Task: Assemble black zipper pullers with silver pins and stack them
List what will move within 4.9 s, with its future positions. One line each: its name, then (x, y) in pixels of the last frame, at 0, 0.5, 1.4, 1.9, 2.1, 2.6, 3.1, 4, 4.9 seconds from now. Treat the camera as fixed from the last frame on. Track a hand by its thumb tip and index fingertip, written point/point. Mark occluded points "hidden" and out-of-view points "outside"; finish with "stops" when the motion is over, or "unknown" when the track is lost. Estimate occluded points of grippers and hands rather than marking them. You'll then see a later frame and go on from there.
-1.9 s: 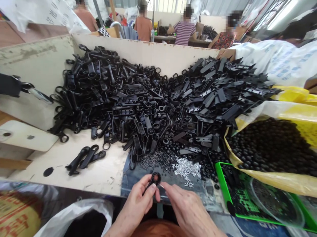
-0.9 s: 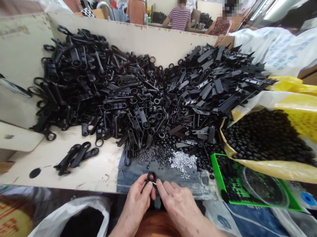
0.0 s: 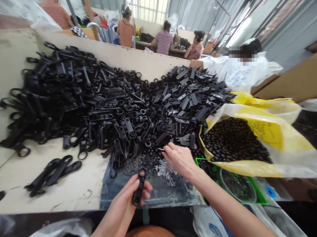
black ring-ended zipper puller: (139, 188) (141, 182) (143, 182) (141, 182) (141, 190) (128, 190) (54, 176) (63, 176) (63, 176)
black ring-ended zipper puller: hidden hidden hidden hidden hidden hidden hidden (131, 190) (138, 197)
thin metal pin tool: (161, 149) (142, 214) (143, 222) (151, 189) (153, 179) (139, 175) (127, 171) (154, 146) hidden
left hand: (141, 178)/(145, 174) (140, 172)/(148, 175) (146, 178)/(147, 173) (143, 183)/(143, 170) (138, 194)/(133, 169) (125, 198)/(128, 182) (57, 178)/(57, 177) (138, 178)/(142, 177) (140, 201)/(147, 187)
right hand: (165, 151)/(166, 152) (151, 200)/(141, 193) (149, 205)/(141, 199) (150, 189)/(149, 182) (139, 187)/(142, 190) (123, 193)/(124, 191) (123, 172)/(121, 172) (150, 149)/(148, 149) (149, 194)/(139, 184)

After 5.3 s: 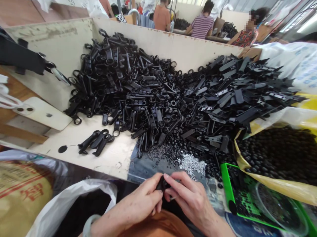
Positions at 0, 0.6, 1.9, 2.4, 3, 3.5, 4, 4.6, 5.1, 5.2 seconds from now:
black ring-ended zipper puller: (161, 186) (152, 189) (147, 172) (152, 177) (157, 180) stops
thin metal pin tool: hidden hidden (180, 173) (184, 176) (187, 176) (187, 176) (186, 177) stops
left hand: (164, 193)/(170, 187) (155, 191)/(160, 188) (161, 170)/(158, 177) (166, 176)/(162, 182) (167, 182)/(164, 190) (167, 180)/(164, 186) (167, 181)/(162, 190) (167, 181)/(162, 190) (168, 181)/(164, 189) (168, 180)/(165, 186)
right hand: (172, 187)/(163, 176) (157, 185)/(150, 178) (165, 171)/(161, 174) (168, 176)/(165, 178) (172, 177)/(169, 180) (170, 178)/(167, 180) stops

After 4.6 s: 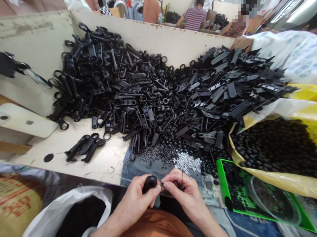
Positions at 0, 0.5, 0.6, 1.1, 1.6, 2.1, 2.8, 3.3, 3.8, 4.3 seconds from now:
black ring-ended zipper puller: (149, 184) (149, 184) (149, 183) (152, 186) (157, 185) (156, 176) (159, 177) stops
thin metal pin tool: (182, 179) (181, 181) (180, 180) (180, 187) (192, 179) hidden hidden hidden hidden hidden
left hand: (161, 184)/(156, 194) (161, 184)/(158, 192) (162, 183)/(159, 189) (166, 177)/(160, 182) (164, 186)/(162, 179) (163, 182)/(158, 168) (162, 173)/(161, 170) (160, 172)/(160, 172) (159, 180)/(161, 179) (160, 183)/(162, 174)
right hand: (165, 182)/(162, 185) (164, 184)/(161, 187) (164, 182)/(161, 184) (166, 182)/(162, 178) (176, 177)/(174, 177) (168, 182)/(165, 180) (167, 180)/(165, 179) (167, 182)/(164, 180) (165, 180)/(163, 178) (165, 177)/(163, 184)

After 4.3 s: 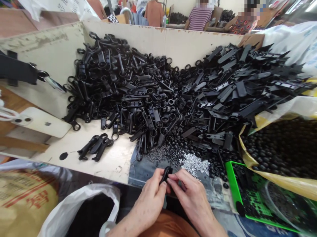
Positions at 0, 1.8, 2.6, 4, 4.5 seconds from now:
black ring-ended zipper puller: (165, 176) (156, 170) (161, 161) (152, 177) (130, 178)
flat black cover plate: hidden hidden (166, 172) (154, 177) hidden
left hand: (167, 183)/(168, 174) (165, 171)/(160, 169) (158, 157)/(161, 152) (147, 182)/(153, 175) (122, 187)/(129, 185)
right hand: (172, 177)/(170, 184) (190, 172)/(187, 165) (168, 172)/(164, 174) (149, 179)/(150, 176) (125, 178)/(126, 171)

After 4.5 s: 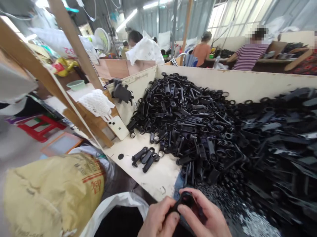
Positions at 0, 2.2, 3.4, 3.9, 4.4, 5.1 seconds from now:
black ring-ended zipper puller: (181, 204) hidden (151, 165) stops
black ring-ended zipper puller: hidden hidden (203, 210) (211, 211) (225, 224) outside
thin metal pin tool: hidden hidden (248, 190) (268, 203) hidden hidden
left hand: (174, 210)/(177, 212) (192, 194)/(189, 181) (217, 201)/(213, 198) (218, 198)/(218, 198) (244, 231)/(234, 218) outside
right hand: (179, 202)/(177, 194) outside/(235, 210) (239, 189)/(235, 188) (238, 192)/(238, 198) outside/(239, 226) outside

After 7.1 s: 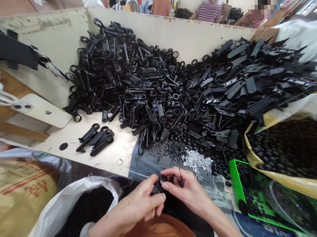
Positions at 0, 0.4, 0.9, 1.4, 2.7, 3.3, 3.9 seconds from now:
black ring-ended zipper puller: (158, 187) (158, 186) (144, 168) (149, 160) (143, 159) (148, 166) (154, 169)
thin metal pin tool: (181, 176) (180, 177) (181, 172) (179, 166) (169, 166) (179, 166) (185, 170)
left hand: (167, 195)/(157, 177) (165, 193)/(156, 180) (150, 169)/(149, 169) (151, 159)/(151, 161) (140, 160)/(145, 159) (163, 164)/(160, 168) (169, 167)/(164, 174)
right hand: (162, 183)/(160, 176) (163, 184)/(159, 176) (176, 173)/(173, 166) (178, 169)/(173, 170) (168, 165)/(165, 171) (164, 165)/(162, 167) (170, 171)/(168, 174)

